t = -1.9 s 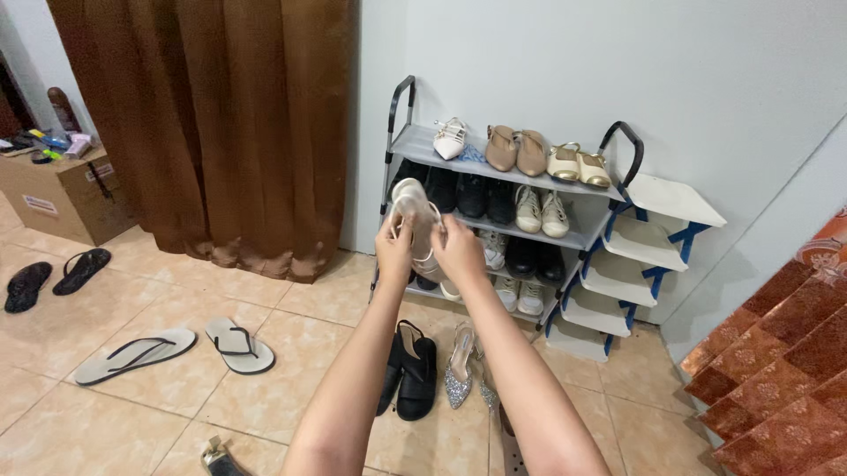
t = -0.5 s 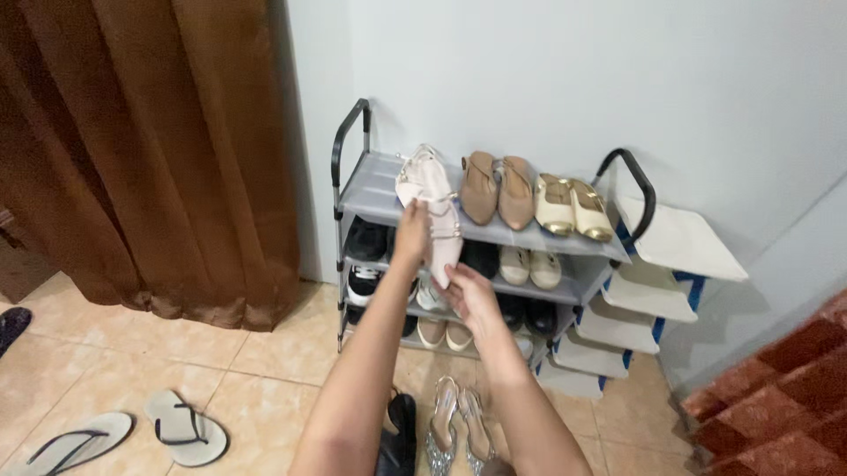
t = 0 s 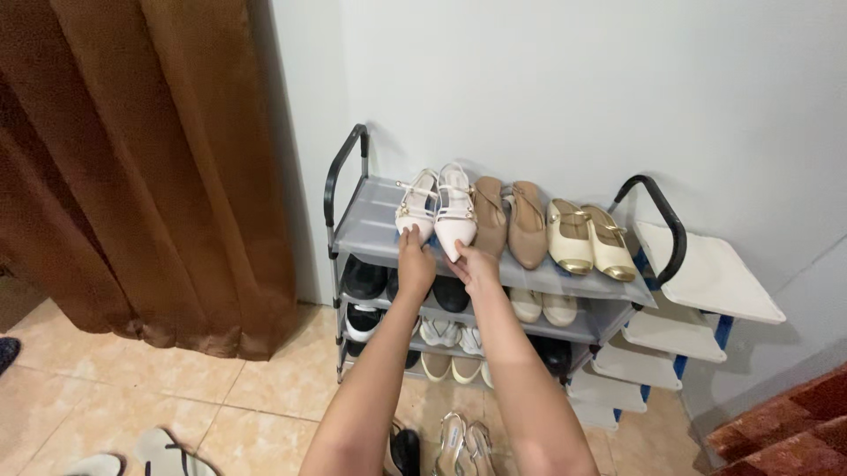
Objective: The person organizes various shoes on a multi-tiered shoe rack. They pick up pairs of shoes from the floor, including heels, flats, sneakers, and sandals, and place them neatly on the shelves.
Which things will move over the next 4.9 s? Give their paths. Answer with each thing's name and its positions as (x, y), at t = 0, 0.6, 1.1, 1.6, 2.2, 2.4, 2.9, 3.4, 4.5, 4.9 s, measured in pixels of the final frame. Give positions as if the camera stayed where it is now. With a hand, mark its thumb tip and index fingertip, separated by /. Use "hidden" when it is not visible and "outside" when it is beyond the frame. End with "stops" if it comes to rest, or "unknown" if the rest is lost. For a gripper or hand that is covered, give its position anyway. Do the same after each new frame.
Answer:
left hand: (423, 248)/(413, 225) (419, 244)/(402, 213) (410, 238)/(391, 212) (414, 241)/(394, 219) (424, 263)/(408, 238) (423, 326)/(413, 295) outside outside outside outside
right hand: (456, 241)/(456, 243) (446, 233)/(449, 233) (446, 234)/(448, 233) (444, 235)/(445, 238) (451, 249)/(449, 265) (444, 314)/(446, 316) outside/(479, 475) outside outside outside/(414, 474)

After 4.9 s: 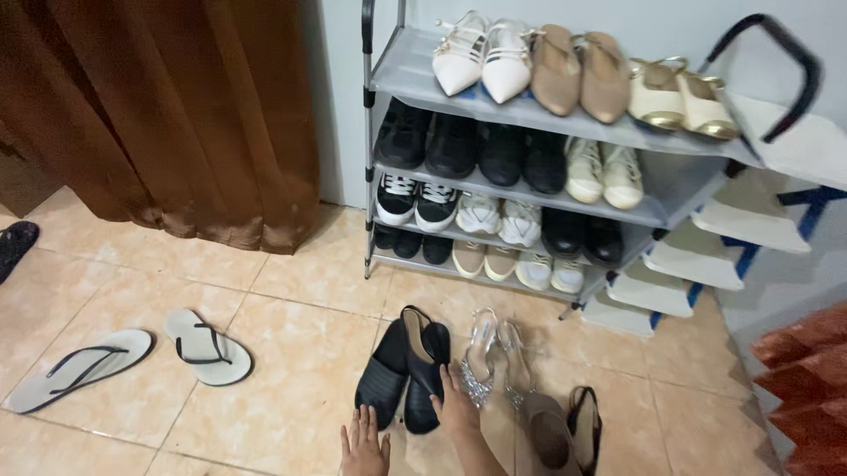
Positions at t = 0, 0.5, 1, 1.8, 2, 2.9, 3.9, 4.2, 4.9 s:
black slingback flat: (422, 346) (420, 347) (419, 295) (455, 189) (462, 193) (576, 210) (437, 115) (421, 52) (412, 44)
left hand: (391, 429)/(370, 397) (374, 412)/(364, 394) (393, 320)/(382, 313) (410, 196)/(435, 190) (420, 183)/(456, 186) (583, 312)/(513, 243) (442, 158)/(390, 138) (418, 110)/(392, 98) (408, 106)/(402, 95)
right hand: (432, 397)/(445, 364) (416, 396)/(428, 362) (420, 353)/(431, 319) (476, 338)/(535, 273) (478, 386)/(553, 328) (569, 251)/(536, 236) (453, 200)/(454, 181) (429, 118)/(429, 112) (415, 89)/(424, 96)

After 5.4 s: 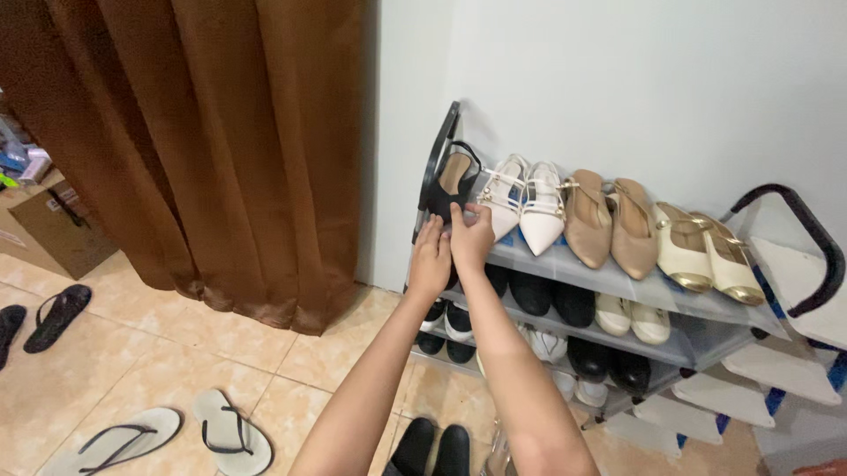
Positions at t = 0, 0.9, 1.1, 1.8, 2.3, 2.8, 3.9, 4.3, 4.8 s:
black slingback flat: outside outside outside outside outside outside (457, 472) (462, 450) (499, 348)
left hand: (445, 235)/(439, 217) outside/(488, 458) outside outside outside outside (444, 413)/(456, 402) (446, 390)/(457, 391) (465, 357)/(450, 332)
right hand: (453, 209)/(468, 210) outside outside outside outside outside outside outside (486, 394)/(513, 361)

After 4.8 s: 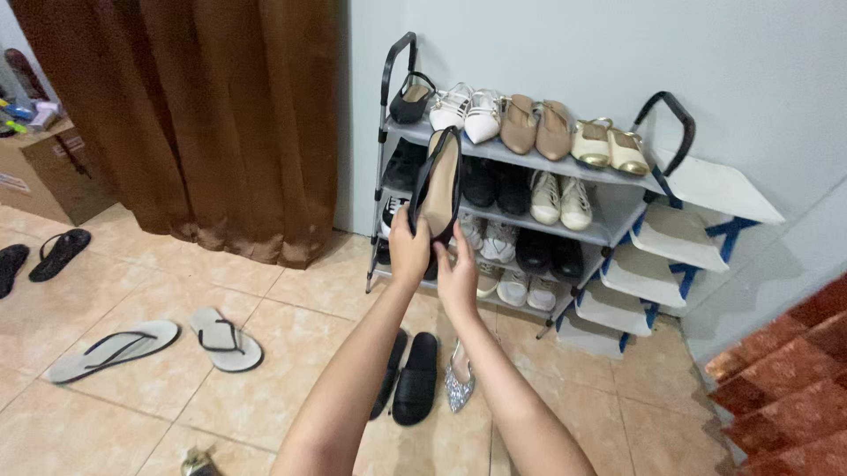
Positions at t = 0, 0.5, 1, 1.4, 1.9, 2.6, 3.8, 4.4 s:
black slingback flat: (438, 185) (427, 110) (423, 102) (437, 100) stops
left hand: (421, 215)/(411, 204) (417, 140)/(399, 129) (417, 125)/(402, 118) (424, 115)/(412, 116) (419, 115)/(421, 113) (447, 130)/(434, 106) (596, 197)/(586, 177) (600, 194)/(598, 178)
right hand: (437, 244)/(457, 221) (455, 138)/(461, 129) (440, 144)/(452, 129) (451, 143)/(455, 133) (440, 119)/(457, 119) (513, 132)/(515, 126) (599, 192)/(622, 177) (615, 183)/(627, 171)

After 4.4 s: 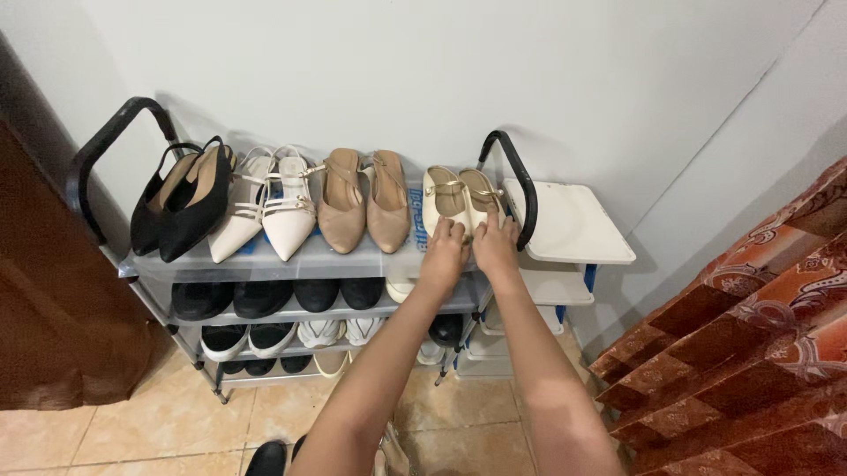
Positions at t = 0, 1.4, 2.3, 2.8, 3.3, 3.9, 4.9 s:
white pointed strappy flat: (288, 205) (288, 205) (298, 189) (310, 199) stops
white pointed strappy flat: (241, 209) (241, 209) (241, 209) (250, 193) (263, 199) stops
black slingback flat: (161, 201) (161, 201) (161, 201) (161, 201) (161, 201) (170, 185) (174, 182)
black slingback flat: (197, 202) (197, 202) (198, 183) (200, 178) (213, 175) (194, 196) (209, 187)
tan pointed mule: (341, 201) (362, 191) (359, 199) stops
tan pointed mule: (386, 201) (401, 194) (404, 200) stops
left hand: (467, 246)/(462, 228) (384, 246)/(370, 204) (228, 224)/(195, 196) (231, 218)/(209, 198) (239, 211)/(236, 197) (193, 227)/(194, 189) (180, 207)/(173, 189)
right hand: (481, 225)/(493, 206) (394, 234)/(417, 198) (297, 238)/(310, 193) (244, 233)/(264, 195) (260, 236)/(278, 197) (209, 272)/(186, 202) (195, 238)/(207, 185)

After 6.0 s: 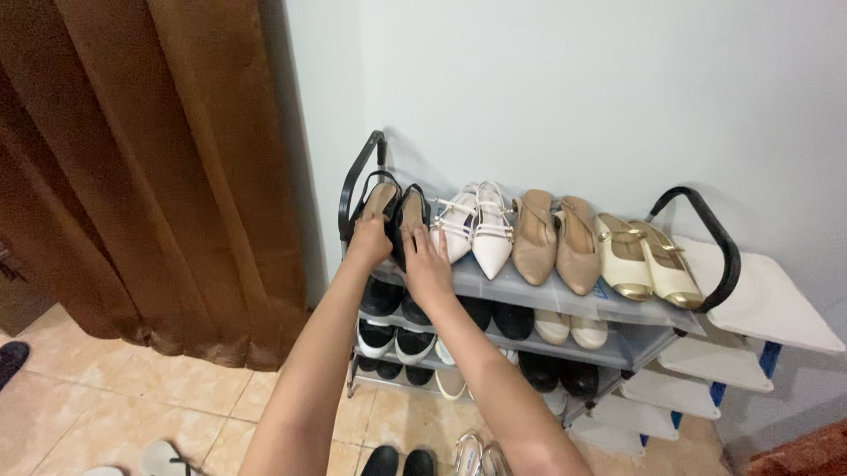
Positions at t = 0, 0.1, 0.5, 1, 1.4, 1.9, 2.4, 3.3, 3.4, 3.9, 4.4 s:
left hand: (381, 237)/(385, 218) (380, 236)/(387, 219) (380, 228)/(382, 202) (379, 313)/(369, 282) (413, 430)/(401, 390) outside outside outside outside outside outside
right hand: (394, 269)/(406, 224) (386, 272)/(408, 223) (393, 278)/(416, 225) (475, 296)/(497, 259) (527, 415)/(556, 376) outside outside outside outside outside outside

